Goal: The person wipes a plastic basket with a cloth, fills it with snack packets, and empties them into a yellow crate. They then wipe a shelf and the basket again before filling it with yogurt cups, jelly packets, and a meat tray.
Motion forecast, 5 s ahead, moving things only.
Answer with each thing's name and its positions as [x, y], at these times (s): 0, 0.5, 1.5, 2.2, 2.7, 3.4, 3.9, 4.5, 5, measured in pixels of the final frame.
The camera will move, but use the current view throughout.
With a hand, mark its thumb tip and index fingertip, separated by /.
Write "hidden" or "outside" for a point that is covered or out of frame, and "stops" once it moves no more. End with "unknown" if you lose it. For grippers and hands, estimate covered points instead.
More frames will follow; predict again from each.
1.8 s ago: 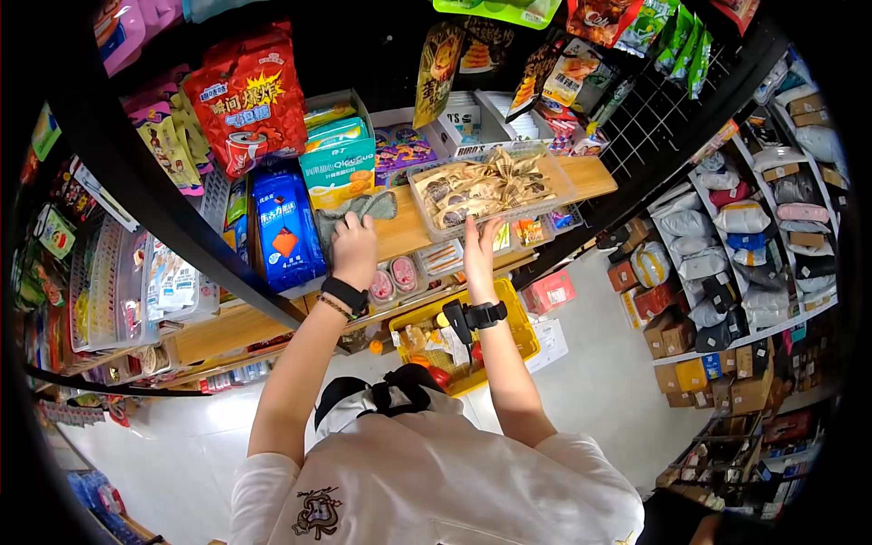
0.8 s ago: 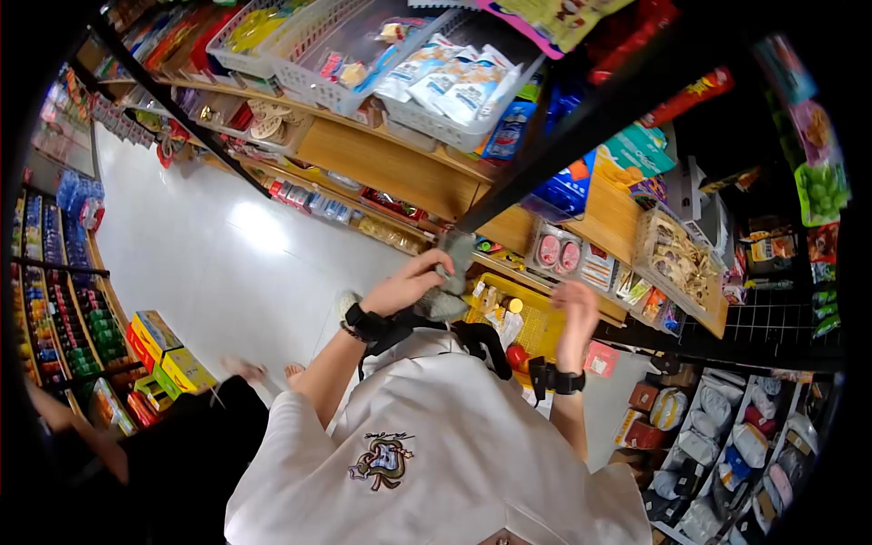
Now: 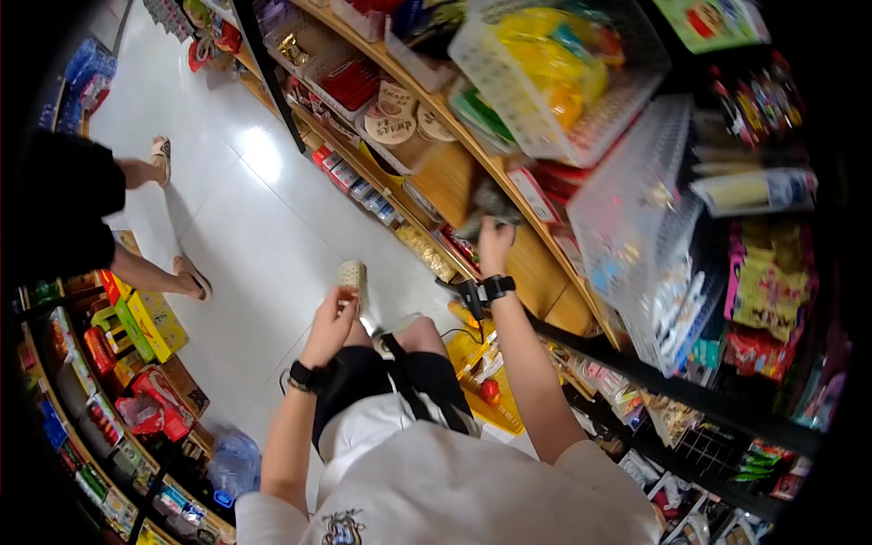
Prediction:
gray-green cloth: [490, 211] [503, 153] hidden [481, 191] [499, 262] [552, 299] [570, 288] [590, 276] [519, 363]
left hand: [354, 302]/[354, 293] [375, 338]/[377, 332] [354, 348]/[357, 343] [346, 345]/[351, 339] [398, 385]/[403, 379] [439, 430]/[441, 423] [441, 427]/[442, 418] [446, 443]/[449, 436] [397, 466]/[399, 458]
right hand: [487, 214]/[491, 210] [448, 166]/[449, 162] [480, 164]/[493, 151] [441, 201]/[462, 186] [507, 309]/[509, 299] [548, 331]/[555, 314] [586, 269]/[590, 254] [579, 303]/[588, 292] [533, 396]/[533, 394]

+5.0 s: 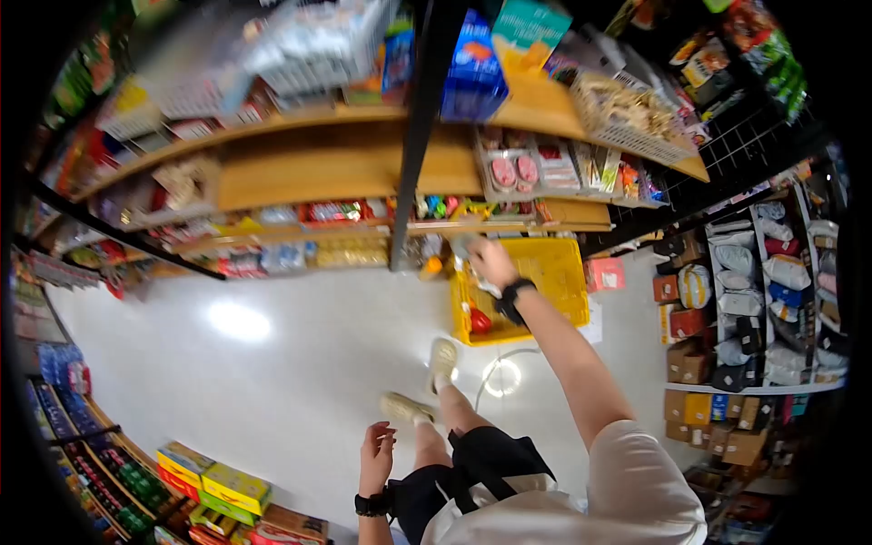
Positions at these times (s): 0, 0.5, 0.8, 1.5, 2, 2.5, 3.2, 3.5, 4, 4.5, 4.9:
gray-green cloth: [465, 251] [569, 317] [629, 261] [672, 143] stops
basket of tan snack packets: [634, 117] [634, 117] [634, 117] [634, 117] [631, 124] [610, 228] [460, 234] [456, 207] [447, 175] [453, 163] [453, 163]
left hand: [388, 434]/[388, 425] [361, 429]/[368, 417] [412, 326]/[399, 356] [543, 173]/[540, 163] [573, 185]/[575, 178] [554, 223]/[544, 203] [431, 270]/[433, 273] [435, 232]/[433, 240] [419, 221]/[400, 232] [294, 223]/[296, 223] [249, 225]/[254, 213]
right hand: [472, 255]/[473, 255] [628, 304]/[613, 310] [676, 247]/[679, 248] [696, 146]/[710, 163] [659, 145]/[665, 159] [636, 268]/[640, 245] [494, 238]/[488, 221] [503, 217]/[487, 224] [493, 187]/[474, 210] [450, 187]/[440, 195] [345, 38]/[351, 80]

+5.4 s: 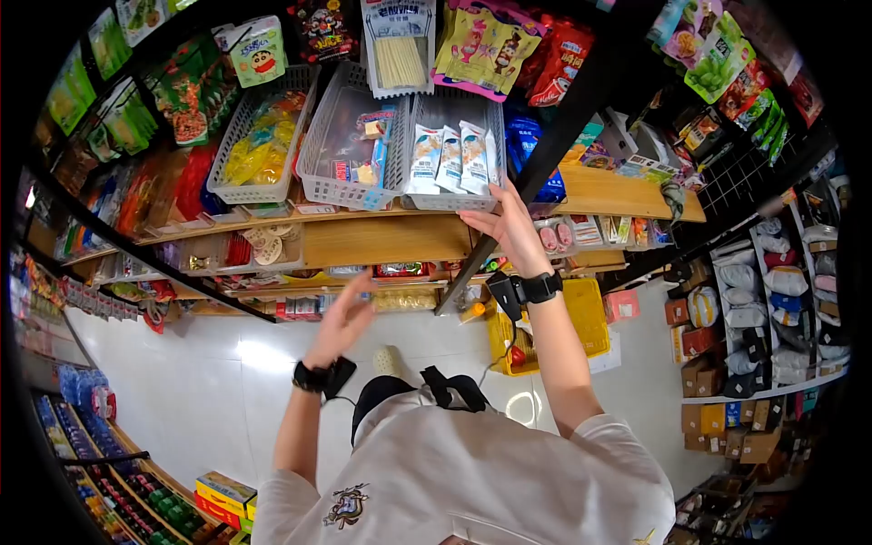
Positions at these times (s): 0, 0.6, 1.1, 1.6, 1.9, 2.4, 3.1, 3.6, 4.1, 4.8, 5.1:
basket of white and blue packets: [454, 150] [474, 252] [440, 331] [410, 264] [432, 249] [441, 239] stops
basket with red packets and a blue stick: [354, 140] [354, 140] [354, 140] [354, 140] [354, 140] [354, 140] [354, 140] [354, 140] [367, 128] [311, 215] [296, 285]
left hand: [372, 308]/[366, 274] [397, 253]/[391, 243] [410, 341]/[409, 331] [380, 283]/[381, 279] [405, 263]/[401, 254] [420, 255]/[413, 236] [417, 249]/[411, 236] [434, 245]/[425, 227] [376, 164]/[349, 186] [217, 262]/[246, 259] [219, 294]/[239, 293]
right hand: [499, 186]/[493, 171] [532, 332]/[520, 301] [485, 391]/[478, 367] [426, 292]/[426, 281] [431, 302]/[432, 298] [508, 335]/[500, 328] [522, 351]/[513, 342] [504, 364]/[495, 356] [435, 327]/[424, 319] [455, 232]/[425, 229] [435, 289]/[405, 292]

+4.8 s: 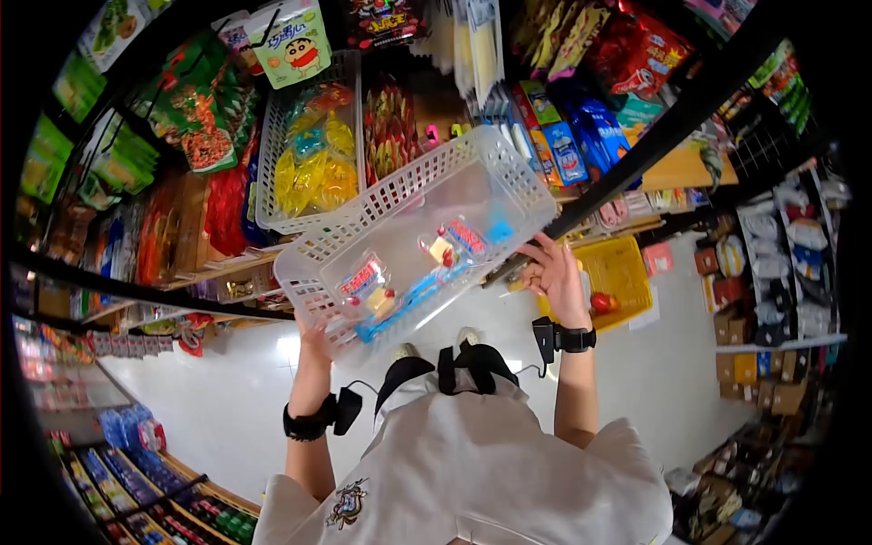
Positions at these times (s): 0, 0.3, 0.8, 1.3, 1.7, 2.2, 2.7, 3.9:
basket with red packets and a blue stick: [416, 243] [409, 322] [446, 270] [451, 246] [452, 243] [452, 238] stops
basket of yellow jelly packets: [312, 147] [312, 147] [312, 147] [312, 147] [312, 147] [308, 148] [289, 203] [385, 335]
left hand: [303, 319]/[330, 300] [301, 343]/[320, 333] [387, 275]/[392, 277] [431, 258]/[423, 246] [436, 244]/[428, 245] [313, 280]/[308, 281] [284, 289]/[278, 269] [354, 395]/[360, 377]
right hand: [568, 239]/[528, 234] [549, 298]/[509, 300] [489, 310]/[483, 310] [452, 255]/[442, 263] [440, 267]/[435, 272] [350, 194]/[365, 182] [333, 289]/[340, 269] [413, 349]/[409, 335]

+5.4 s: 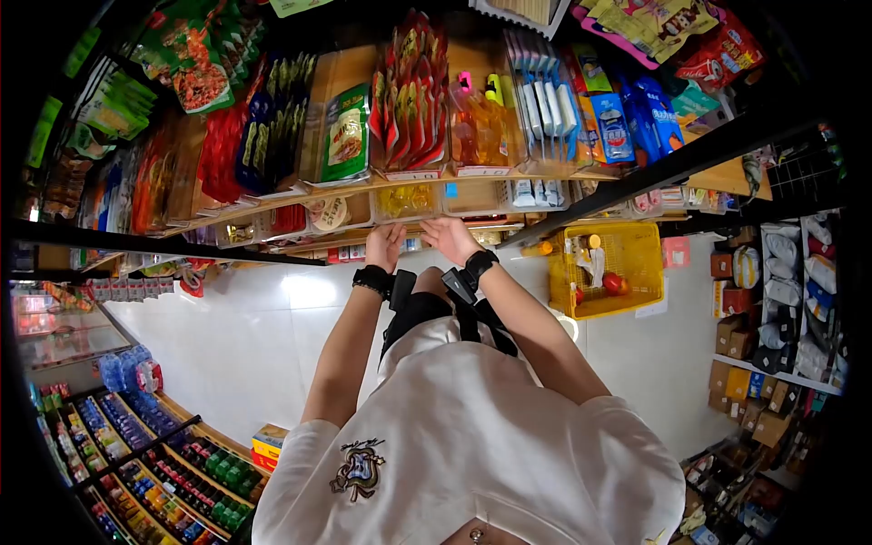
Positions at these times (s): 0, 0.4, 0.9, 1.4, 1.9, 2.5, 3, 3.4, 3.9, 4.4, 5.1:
basket of pink-lidded cups: hidden hidden [645, 196] [645, 196] [645, 196] [648, 210] [664, 248] [679, 314] [673, 331] [656, 317] [621, 280]
stack of pink-lidded cups: hidden hidden [654, 195] [654, 195] [654, 195] [654, 209] [673, 278] [686, 337] [690, 348] [676, 329] [664, 306]
stack of pink-lidded cups: hidden hidden [639, 198] [639, 198] [639, 198] [640, 215] [661, 289] [677, 354] [677, 369] [672, 359] [651, 339]
left hand: [389, 224]/[394, 221] [385, 218]/[395, 223] [406, 255]/[406, 274] [513, 311]/[513, 301] [606, 216]/[593, 216] [590, 206]/[588, 214] [645, 250]/[636, 254] [651, 322]/[652, 320] [640, 349]/[639, 337] [631, 347]/[623, 327] [603, 326]/[596, 301]
right hand: [433, 220]/[428, 220] [452, 252]/[446, 249] [567, 359]/[550, 368] [611, 358]/[606, 355] [651, 244]/[642, 244] [645, 226]/[644, 222] [665, 297]/[662, 285] [685, 348]/[695, 332] [687, 350]/[687, 341] [671, 334]/[675, 318] [656, 312]/[666, 293]

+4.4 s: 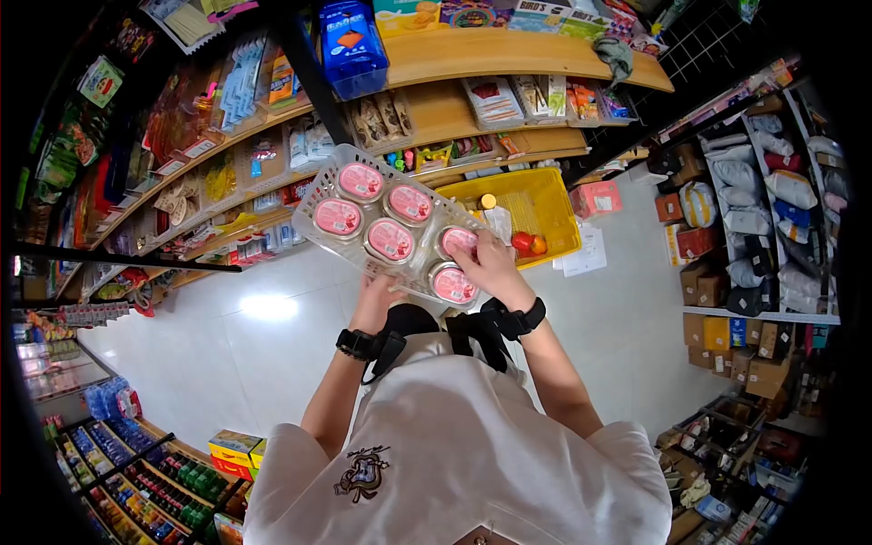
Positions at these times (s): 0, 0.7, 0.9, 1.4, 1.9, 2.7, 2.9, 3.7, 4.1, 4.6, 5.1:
basket of pink-lidded cups: [391, 228] [313, 193] [303, 186] [314, 186] [380, 185] [437, 195] [439, 171] [449, 183] [414, 237] [374, 252] [322, 207]
stack of pink-lidded cups: [461, 245] [378, 208] [366, 203] [397, 177] [525, 149] [518, 34] [510, 35] [512, 24] [512, 24] [512, 24] [484, 12]
stack of pink-lidded cups: [454, 285] [383, 257] [373, 253] [387, 239] [441, 242] [500, 251] [499, 229] [511, 244] [510, 231] [456, 39] [429, 20]
left hand: [390, 275]/[387, 255] [323, 250]/[323, 227] [313, 240]/[314, 216] [318, 241]/[324, 219] [363, 233]/[371, 214] [432, 250]/[427, 231] [432, 225]/[427, 208] [444, 234]/[435, 215] [426, 291]/[414, 270] [386, 303]/[378, 286] [334, 262]/[337, 240]
right hand: [451, 252]/[476, 235] [372, 218]/[394, 195] [361, 211]/[386, 183] [388, 191]/[409, 159] [568, 145]/[550, 122] [517, 20]/[519, 24] [508, 20]/[528, 20] [506, 255]/[492, 213] [513, 250]/[474, 207] [448, 22]/[462, 34] [460, 18]/[477, 25]

